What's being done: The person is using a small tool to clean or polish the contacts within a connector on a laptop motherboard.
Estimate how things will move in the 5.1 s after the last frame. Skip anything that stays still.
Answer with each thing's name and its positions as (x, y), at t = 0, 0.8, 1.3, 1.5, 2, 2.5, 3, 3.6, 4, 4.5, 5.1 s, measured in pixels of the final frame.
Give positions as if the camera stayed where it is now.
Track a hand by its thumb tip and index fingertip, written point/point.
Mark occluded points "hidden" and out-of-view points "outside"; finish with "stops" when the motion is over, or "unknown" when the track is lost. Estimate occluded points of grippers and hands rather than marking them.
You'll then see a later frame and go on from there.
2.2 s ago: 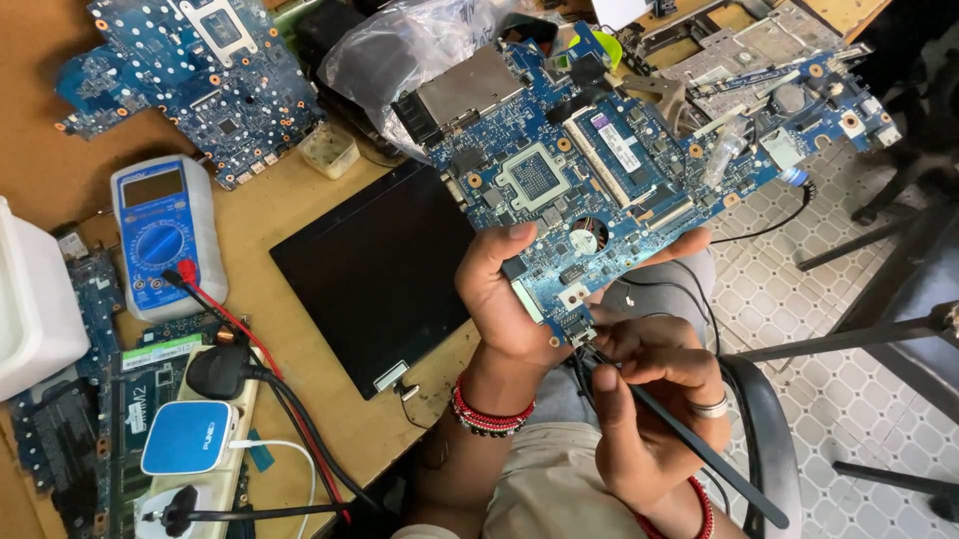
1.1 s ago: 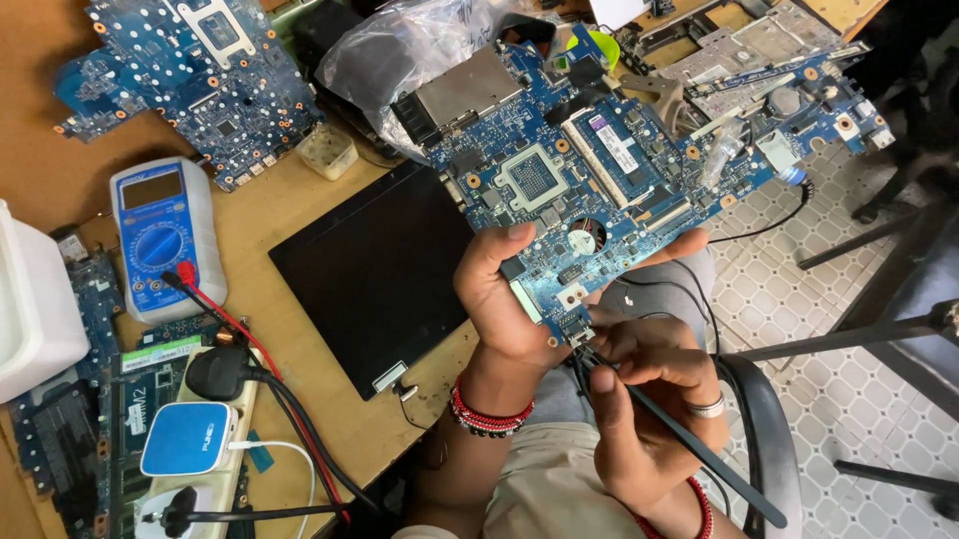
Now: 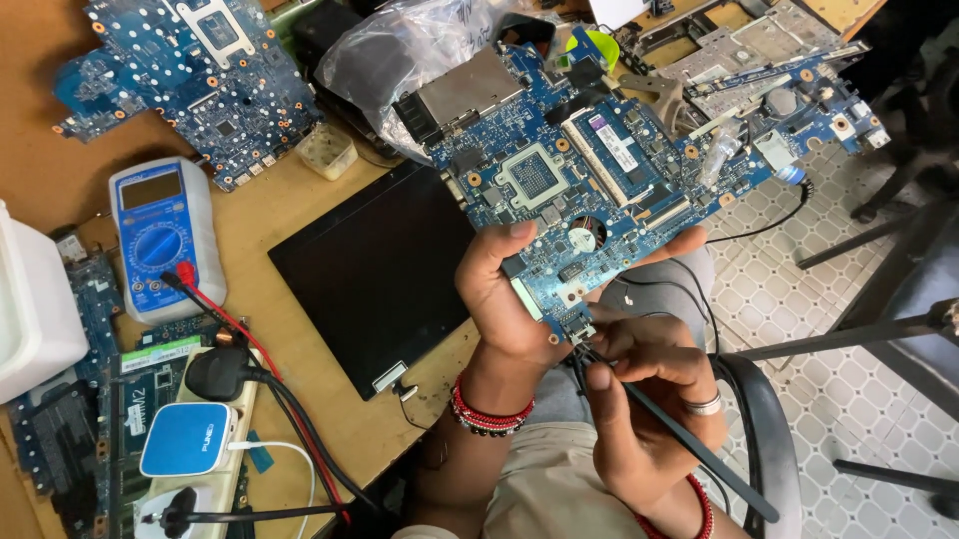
blue laptop motherboard with RAM stick: (620, 178) (618, 175) (616, 176) (618, 175) (625, 183) (631, 186) (637, 190) (632, 190) (627, 191) (630, 189) (637, 185)
black tweezers: (680, 433) (672, 429) (672, 432) (672, 433) (683, 439) (671, 436) (663, 437) (656, 428) (654, 415) (662, 423) (674, 427)
left hand: (528, 220)/(573, 167) (527, 218)/(573, 188) (527, 219)/(574, 183) (526, 219)/(563, 196) (518, 190)/(606, 137) (525, 181)/(585, 124) (523, 179)/(582, 134) (524, 176)/(584, 134) (524, 173)/(590, 133) (523, 171)/(595, 133) (528, 177)/(585, 130)
right hand: (606, 370)/(623, 382) (604, 366)/(618, 377) (605, 367)/(622, 380) (604, 366)/(618, 377) (613, 374)/(627, 386) (601, 366)/(617, 378) (596, 362)/(608, 374) (590, 348)/(606, 357) (590, 339)/(609, 348) (594, 345)/(613, 361) (601, 356)/(619, 369)

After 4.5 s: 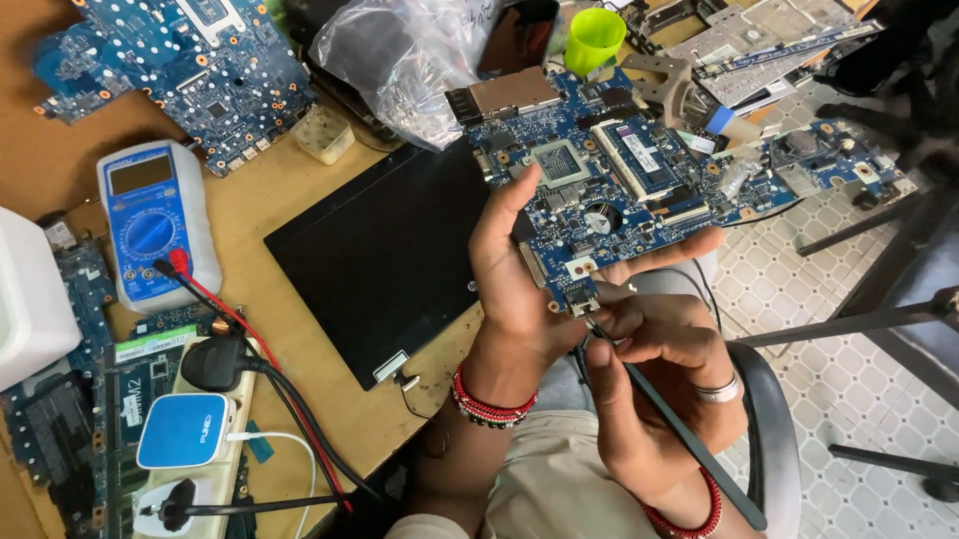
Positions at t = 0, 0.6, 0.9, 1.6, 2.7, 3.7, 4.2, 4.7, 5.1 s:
blue laptop motherboard with RAM stick: (641, 180) (649, 175) (648, 175) (654, 177) (676, 187) stops
black tweezers: (674, 424) (687, 428) (683, 424) (687, 421) (705, 409) (702, 401) (711, 403) stops
left hand: (530, 161)/(605, 121) (535, 167)/(595, 117) (534, 172)/(594, 123) (539, 174)/(598, 132) (549, 179)/(569, 194) (545, 167)/(619, 129) (546, 171)/(615, 146) (548, 177)/(586, 165) (549, 180)/(565, 196)
right hand: (604, 343)/(623, 359) (611, 355)/(629, 367) (607, 352)/(625, 365) (611, 351)/(629, 367) (615, 361)/(639, 367) (613, 355)/(638, 361) (620, 359)/(642, 366) (614, 354)/(638, 363) (618, 362)/(645, 369)

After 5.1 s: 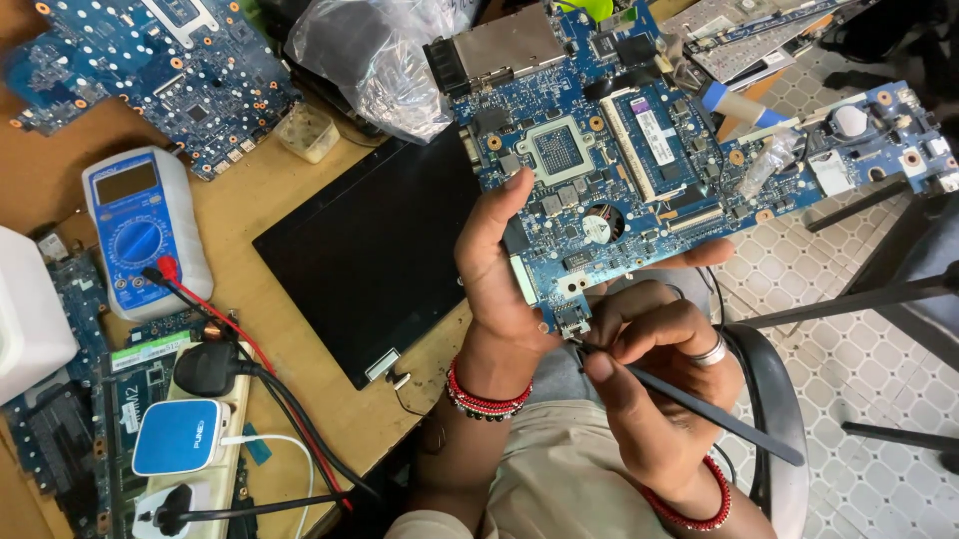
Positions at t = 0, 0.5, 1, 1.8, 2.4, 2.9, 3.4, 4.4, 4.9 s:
blue laptop motherboard with RAM stick: (652, 168) (622, 158) (582, 134) (593, 136) (579, 132) (560, 119) (571, 136) (600, 145) (579, 147)
black tweezers: (689, 401) (694, 402) (641, 384) (590, 417) (584, 416) (605, 398) (645, 385) (589, 385) (627, 378)
left hand: (524, 172)/(544, 187) (496, 173)/(585, 112) (444, 164)/(541, 80) (454, 186)/(507, 128) (442, 187)/(506, 110) (396, 179)/(499, 65) (635, 221)/(396, 210) (466, 131)/(583, 117) (503, 207)/(483, 154)
right hand: (596, 357)/(625, 363) (605, 347)/(624, 356) (590, 352)/(616, 359) (537, 380)/(553, 375) (533, 373)/(547, 379) (563, 360)/(580, 375) (598, 359)/(616, 338) (560, 368)/(572, 343) (570, 341)/(585, 319)

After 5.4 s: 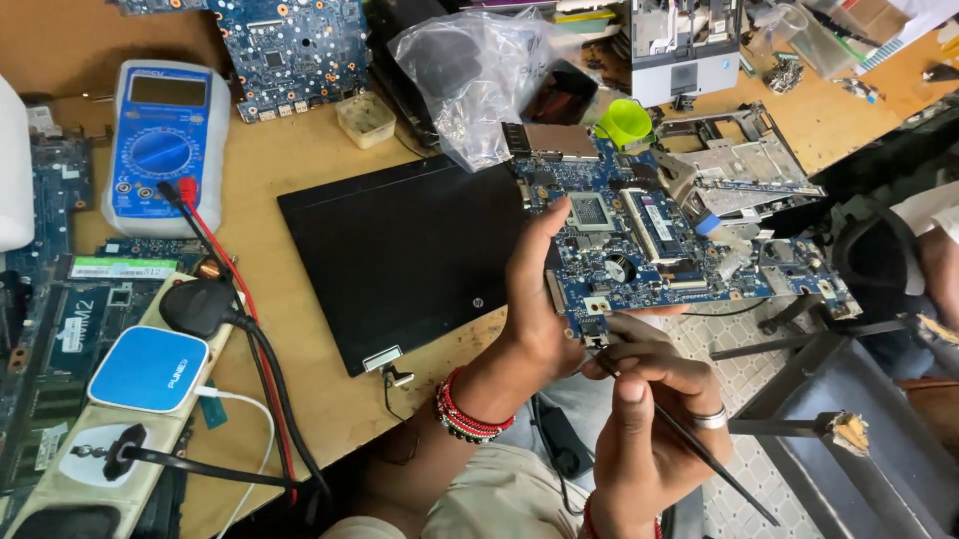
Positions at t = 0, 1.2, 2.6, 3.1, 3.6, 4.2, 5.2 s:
black tweezers: (685, 434) (633, 454) (647, 458) (647, 456) (658, 460) (658, 460) (648, 459)
left hand: (561, 203)/(590, 209) (555, 246)/(559, 204) (557, 254)/(544, 213) (600, 278)/(555, 209) (552, 209)/(598, 191) (553, 241)/(570, 211) (569, 282)/(556, 218)
right hand: (635, 377)/(627, 376) (606, 413)/(613, 408) (619, 430)/(622, 418) (622, 428)/(631, 391) (626, 430)/(635, 424) (625, 424)/(633, 422) (614, 418)/(623, 415)

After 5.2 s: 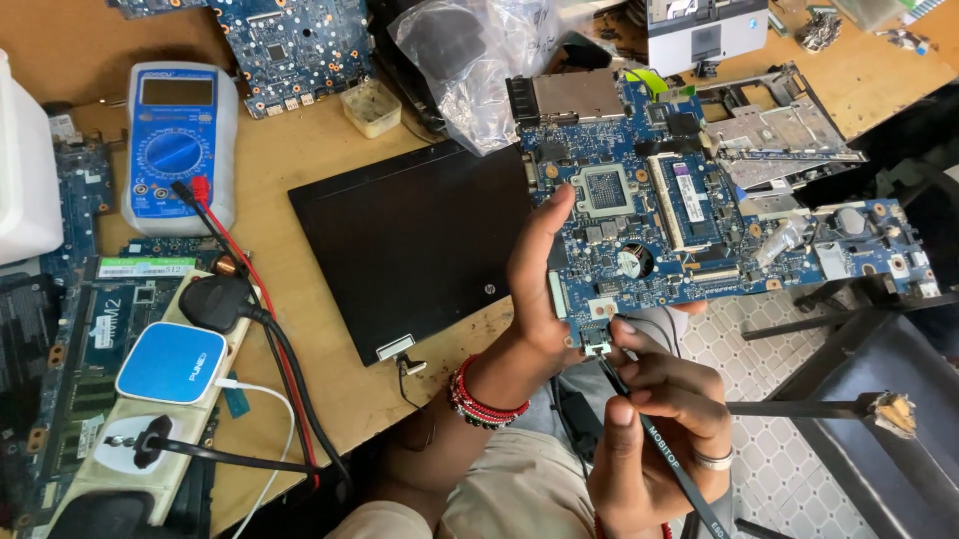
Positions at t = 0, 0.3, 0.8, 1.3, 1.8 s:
left hand: (579, 266)/(565, 200) (625, 287)/(566, 206) (581, 256)/(573, 202) (605, 274)/(572, 202) (605, 273)/(573, 202)
right hand: (626, 407)/(637, 403) (631, 409)/(642, 406) (625, 403)/(632, 400) (637, 407)/(647, 404) (647, 411)/(654, 412)

